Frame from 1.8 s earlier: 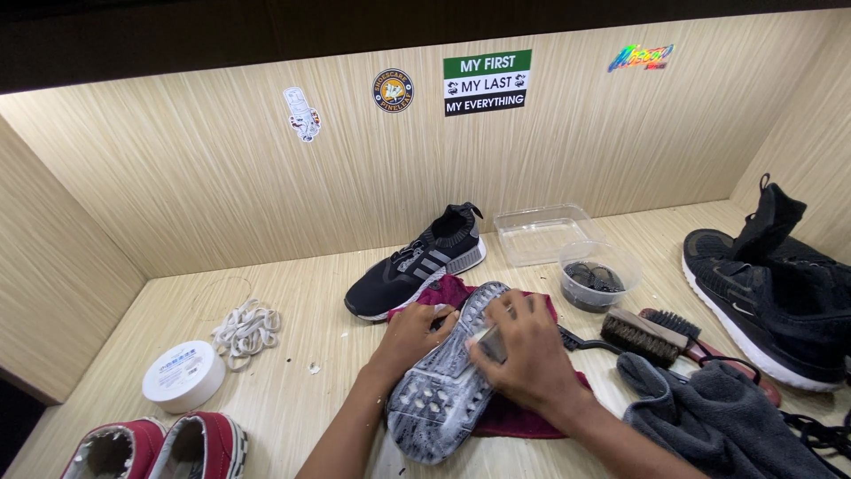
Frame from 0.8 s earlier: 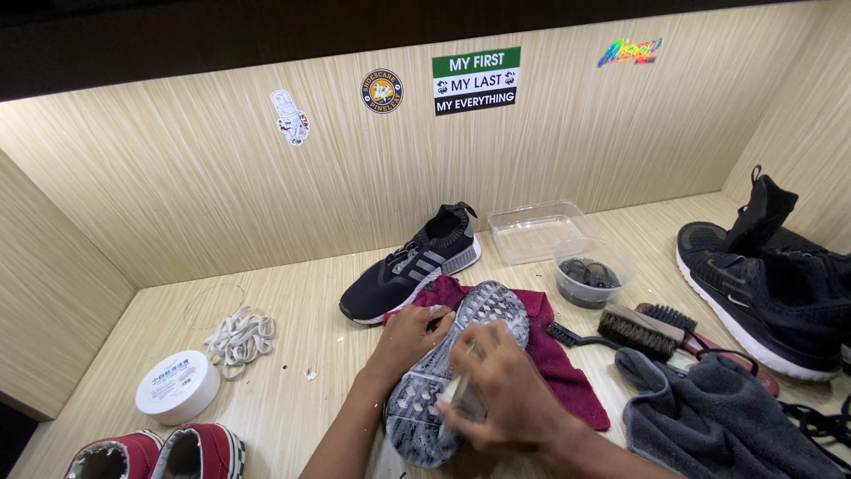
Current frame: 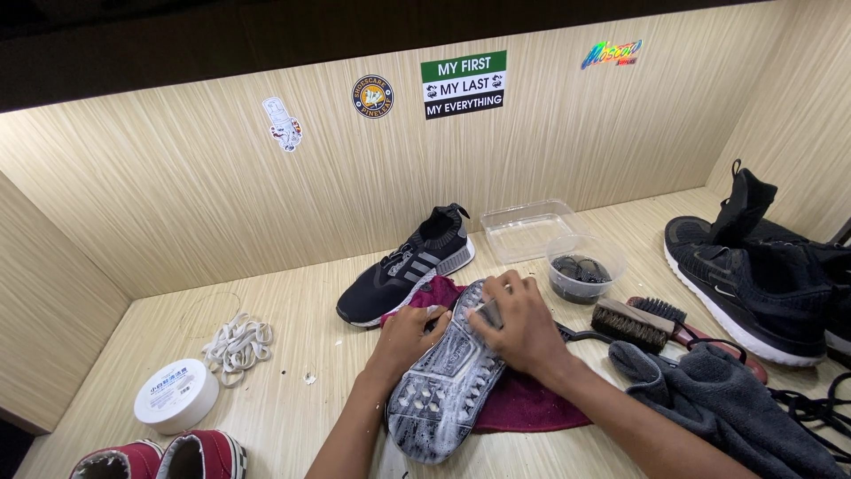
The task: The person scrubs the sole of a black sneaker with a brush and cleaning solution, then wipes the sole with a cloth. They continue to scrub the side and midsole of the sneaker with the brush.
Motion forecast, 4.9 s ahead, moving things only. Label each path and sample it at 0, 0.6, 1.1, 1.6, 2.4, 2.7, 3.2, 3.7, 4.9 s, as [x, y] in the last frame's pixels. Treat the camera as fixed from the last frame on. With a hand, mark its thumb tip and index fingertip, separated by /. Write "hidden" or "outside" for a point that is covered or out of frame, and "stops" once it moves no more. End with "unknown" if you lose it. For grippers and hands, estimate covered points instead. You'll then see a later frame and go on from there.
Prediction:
black sneaker with soapy sole: [449, 373] [446, 371] [444, 373] [447, 371] [444, 376] [445, 366] [452, 368] [454, 368] [461, 357]
wooden brush with pale bristles: [487, 314] [485, 324] [485, 330] [500, 332] [465, 320] [439, 353] [442, 355] [458, 373] [427, 438]
right hand: [468, 318]/[489, 304] [465, 328]/[489, 309] [464, 336]/[485, 315] [477, 335]/[498, 316] [447, 322]/[458, 303] [410, 361]/[430, 334] [414, 359]/[435, 317] [431, 383]/[443, 345] [400, 456]/[402, 444]

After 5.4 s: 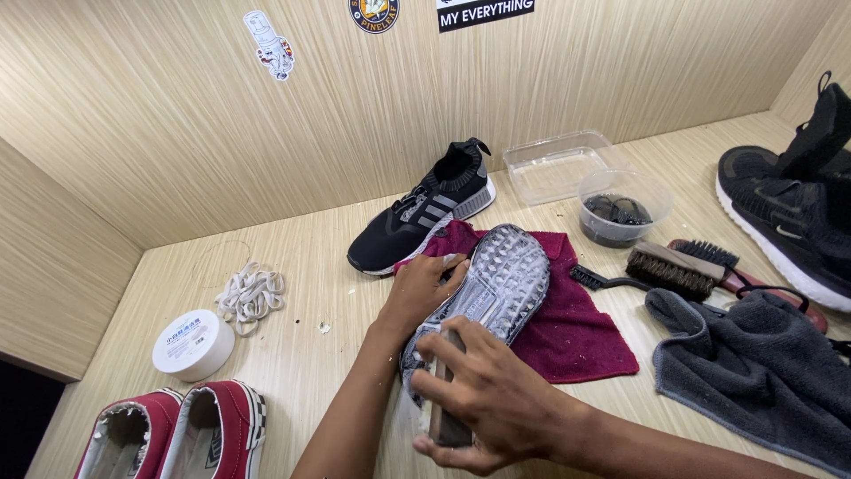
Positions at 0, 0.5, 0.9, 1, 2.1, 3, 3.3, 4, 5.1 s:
black sneaker with soapy sole: [476, 306] [472, 317] [464, 325] [471, 315] [472, 306] [477, 307] [471, 328] [481, 310] [483, 308]
wooden brush with pale bristles: [445, 397] [455, 326] [475, 291] [455, 340] [438, 407] [452, 394] [513, 238] [457, 331] [485, 372]
right hand: [413, 446]/[424, 390] [422, 354]/[440, 319] [451, 300]/[469, 277] [426, 370]/[432, 327] [406, 451]/[407, 403] [428, 441]/[429, 395] [492, 233]/[516, 235] [428, 348]/[446, 316] [450, 402]/[463, 365]

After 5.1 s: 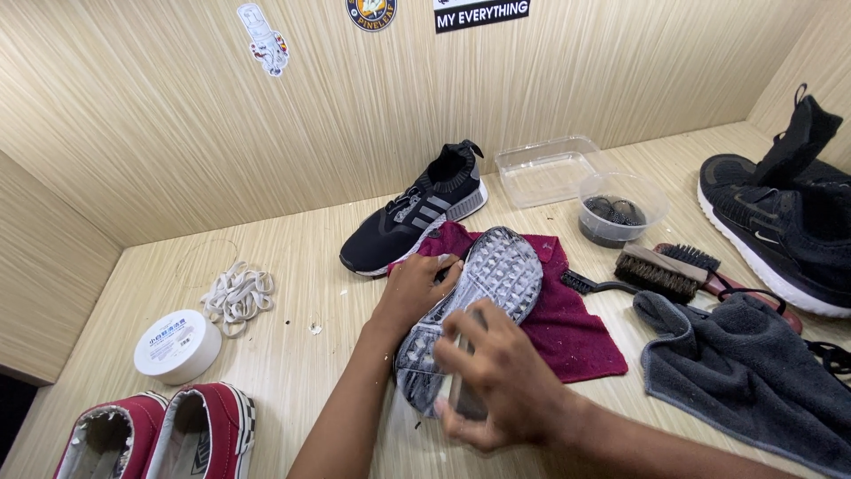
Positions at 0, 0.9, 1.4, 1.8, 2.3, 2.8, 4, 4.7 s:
black sneaker with soapy sole: [465, 313] [459, 332] [462, 333] [463, 328] [464, 326] [463, 327] [463, 315] [465, 318]
wooden brush with pale bristles: [467, 377] [477, 256] [515, 227] [534, 222] [523, 221] [526, 224] [541, 134] [540, 128]
right hand: [432, 407]/[444, 370] [449, 249]/[475, 247] [480, 228]/[514, 227] [506, 216]/[535, 221] [496, 213]/[523, 228] [497, 221]/[525, 225] [522, 146]/[546, 143] [523, 129]/[543, 132]

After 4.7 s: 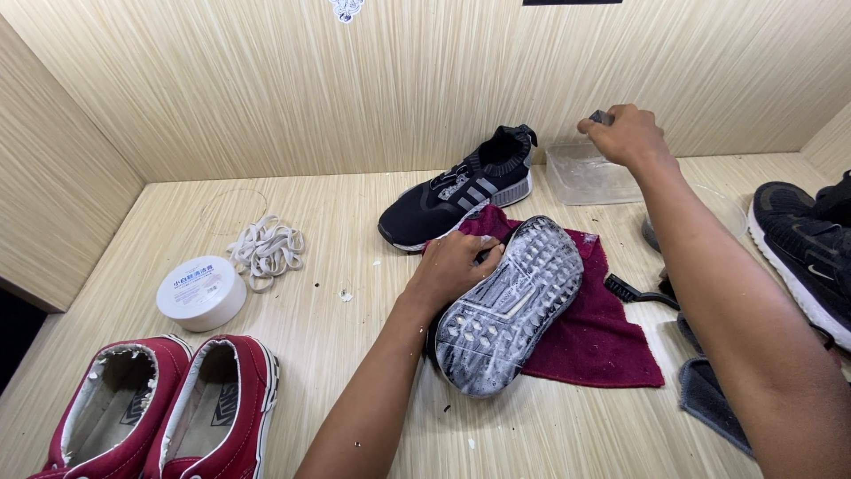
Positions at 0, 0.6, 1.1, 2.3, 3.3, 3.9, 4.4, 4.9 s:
black sneaker with soapy sole: [505, 306] [503, 306] [499, 304] [500, 305] [501, 303] [487, 306] stops
wooden brush with pale bristles: [601, 125] [613, 115] [625, 120] [475, 342] [478, 350] [528, 327] [532, 323] [532, 315]
left hand: [500, 251]/[491, 261] [498, 251]/[496, 259] [497, 248]/[491, 258] [499, 256]/[496, 257] [499, 255]/[493, 261] [498, 249]/[499, 251] stops
right hand: [584, 123]/[602, 131] [587, 127]/[609, 124] [596, 119]/[623, 125] [442, 367]/[460, 328] [449, 385]/[466, 343] [509, 337]/[514, 314] [509, 339]/[519, 308] [509, 334]/[518, 303]

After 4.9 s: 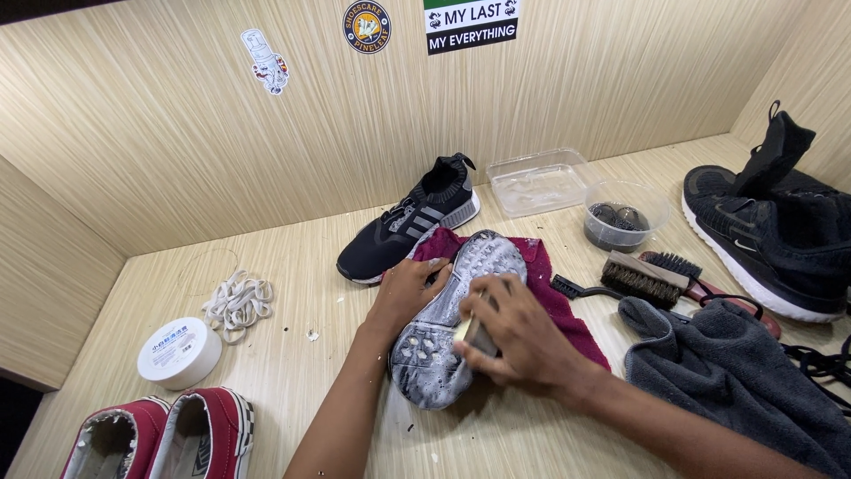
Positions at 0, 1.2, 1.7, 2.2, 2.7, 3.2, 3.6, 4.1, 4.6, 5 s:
black sneaker with soapy sole: [449, 319] [454, 332] [455, 331] [456, 335] [451, 332] [453, 326] [449, 328] [452, 328] [460, 316] [464, 318]
wooden brush with pale bristles: [477, 329] [517, 283] [528, 273] [523, 278] [519, 281] [527, 265] [507, 274] [513, 331] [586, 267] [571, 234]
right hand: [455, 349]/[466, 319] [496, 287]/[508, 275] [511, 273]/[526, 268] [502, 286]/[516, 271] [499, 284]/[510, 269] [504, 270]/[516, 246] [487, 286]/[492, 252] [488, 328]/[509, 325] [594, 252]/[593, 268] [582, 229]/[579, 227]

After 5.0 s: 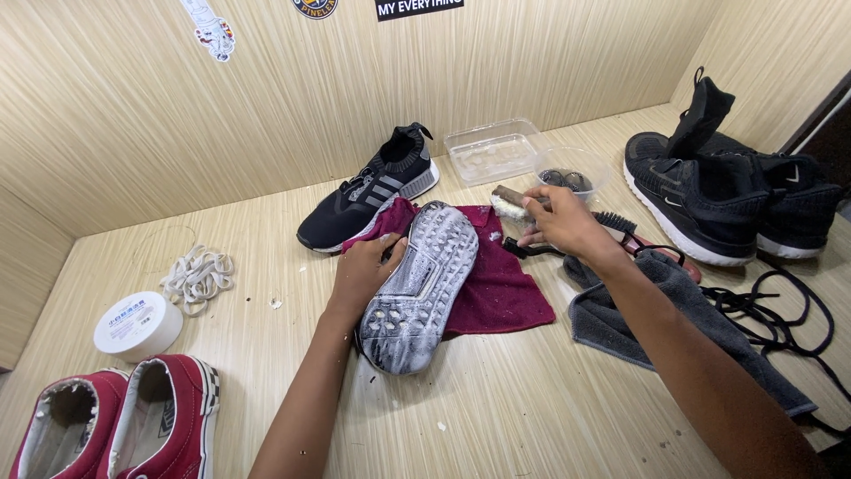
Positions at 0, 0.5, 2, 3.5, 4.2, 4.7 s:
black sneaker with soapy sole: [418, 289] [422, 290] [430, 232] stops
wooden brush with pale bristles: [515, 204] [530, 218] [530, 218] [530, 218] [530, 218] hidden
dark gray cloth: [658, 319] [658, 319] [452, 302] [441, 326] [379, 338] [431, 325]
left hand: [405, 243]/[404, 242] [407, 244]/[408, 244] [463, 275]/[449, 202] [426, 281]/[432, 282] [350, 279]/[412, 205] [361, 347]/[385, 315]
right hand: [524, 197]/[523, 197] [576, 216]/[582, 210] [474, 214]/[463, 242] [496, 262]/[520, 247] [476, 347]/[430, 340] [493, 228]/[505, 255]

